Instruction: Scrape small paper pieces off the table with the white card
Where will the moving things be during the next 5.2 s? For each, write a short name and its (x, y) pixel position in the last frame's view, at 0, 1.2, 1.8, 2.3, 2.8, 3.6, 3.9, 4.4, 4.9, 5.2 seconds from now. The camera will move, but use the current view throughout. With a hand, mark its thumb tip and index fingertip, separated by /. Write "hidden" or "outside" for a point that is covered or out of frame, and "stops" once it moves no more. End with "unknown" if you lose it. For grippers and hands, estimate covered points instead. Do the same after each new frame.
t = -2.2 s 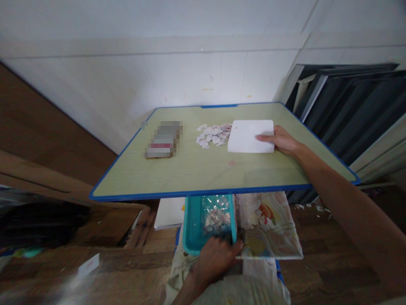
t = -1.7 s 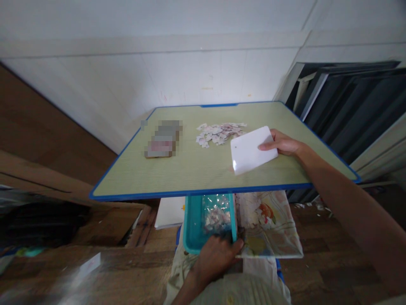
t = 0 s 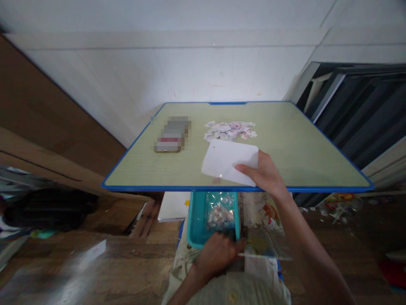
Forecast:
white plastic card: (230, 162) (225, 167) (243, 154) (287, 126) (282, 131) (274, 139) (272, 142) (269, 145) (272, 144) (273, 146)
small white paper scrap: hidden hidden hidden hidden (243, 145) (243, 145) (240, 157) (236, 161) (237, 158) (238, 164)
right hand: (238, 165)/(241, 156) (234, 173)/(231, 160) (254, 158)/(252, 149) (292, 128)/(293, 124) unknown

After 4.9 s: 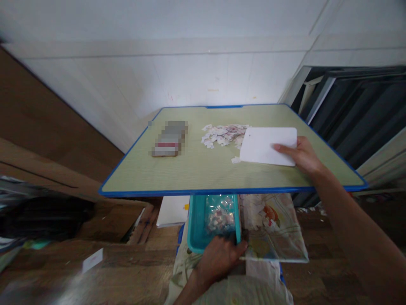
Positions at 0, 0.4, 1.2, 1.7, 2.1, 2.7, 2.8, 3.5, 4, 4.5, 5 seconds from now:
white plastic card: (268, 146) (270, 148) (262, 156) (259, 160) (254, 165) (253, 163) (253, 163) (264, 145) (260, 153) (254, 163) (257, 154)
small white paper scrap: (235, 160) (237, 166) (235, 178) (231, 183) (227, 187) (226, 190) (226, 190) hidden hidden hidden hidden
right hand: (276, 148)/(273, 145) (278, 150)/(276, 146) (271, 158)/(268, 155) (268, 162)/(263, 158) (264, 168)/(256, 162) (264, 165)/(258, 159) (263, 167)/(255, 161) (272, 147)/(269, 141) (267, 155)/(263, 151) (264, 166)/(258, 161) (265, 157)/(261, 153)

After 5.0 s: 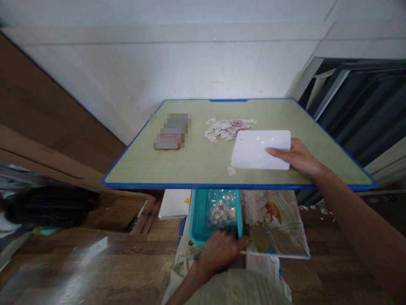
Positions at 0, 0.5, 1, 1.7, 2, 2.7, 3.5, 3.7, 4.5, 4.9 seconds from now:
white plastic card: (261, 149) (267, 145) (267, 146) (266, 143) (270, 142) (268, 151) (259, 160) (259, 158) (258, 161) (272, 138)
right hand: (270, 153)/(266, 148) (273, 148)/(271, 142) (275, 150)/(272, 145) (274, 147)/(271, 141) (277, 145)/(274, 140) (276, 154)/(273, 149) (270, 164)/(264, 157) (269, 162)/(264, 155) (269, 164)/(261, 156) (279, 141)/(277, 134)

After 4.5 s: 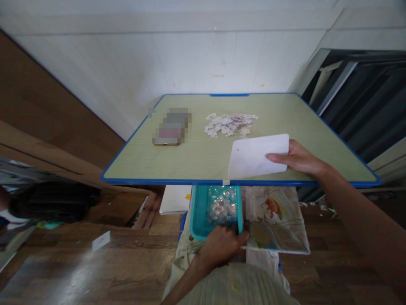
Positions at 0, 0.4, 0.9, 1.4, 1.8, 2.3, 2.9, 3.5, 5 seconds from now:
white plastic card: (259, 157) (274, 134) (266, 141) (281, 143) (280, 144) (262, 157) (262, 153) (263, 161) (266, 160)
left hand: (244, 254)/(243, 236) (246, 251)/(244, 237) (244, 253)/(243, 237) (244, 254)/(244, 236) (244, 254)/(244, 236) (245, 253)/(244, 237) (239, 242)/(243, 240) (239, 243)/(244, 242) (244, 243)/(247, 240)
right hand: (270, 160)/(263, 152) (282, 137)/(279, 129) (275, 145)/(271, 139) (289, 145)/(286, 140) (287, 146)/(285, 141) (271, 159)/(269, 154) (272, 156)/(267, 150) (273, 162)/(268, 156) (225, 208)/(218, 208)

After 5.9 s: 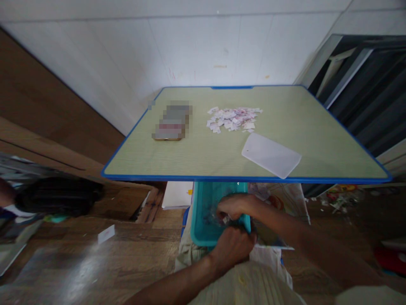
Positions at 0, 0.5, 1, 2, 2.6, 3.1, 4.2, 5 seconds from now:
left hand: (247, 238)/(251, 233) (247, 238)/(250, 236) (247, 239)/(250, 235) (247, 240)/(250, 240) stops
right hand: (233, 218)/(224, 222) (230, 220)/(227, 226) (226, 219)/(227, 224) (231, 206)/(230, 213) (241, 143)/(235, 143) (249, 137)/(249, 133) (268, 162)/(265, 133) (278, 184)/(271, 152)

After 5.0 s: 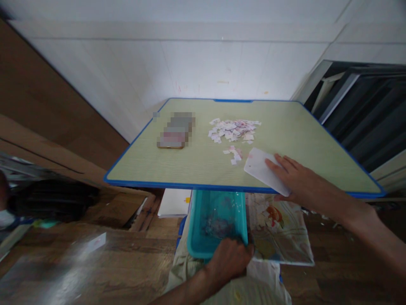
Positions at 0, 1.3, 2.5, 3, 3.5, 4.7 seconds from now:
white plastic card: (270, 171) (279, 136) (271, 145) (278, 148) (295, 149) (274, 155)
left hand: (245, 255)/(247, 254) (243, 253)/(247, 248) (242, 253)/(246, 248) (242, 253)/(245, 249) (242, 254)/(246, 249) (242, 252)/(248, 243)
right hand: (276, 195)/(269, 163) (289, 137)/(286, 133) (280, 144)/(276, 142) (287, 146)/(284, 143) (303, 149)/(301, 147) (283, 155)/(287, 163)

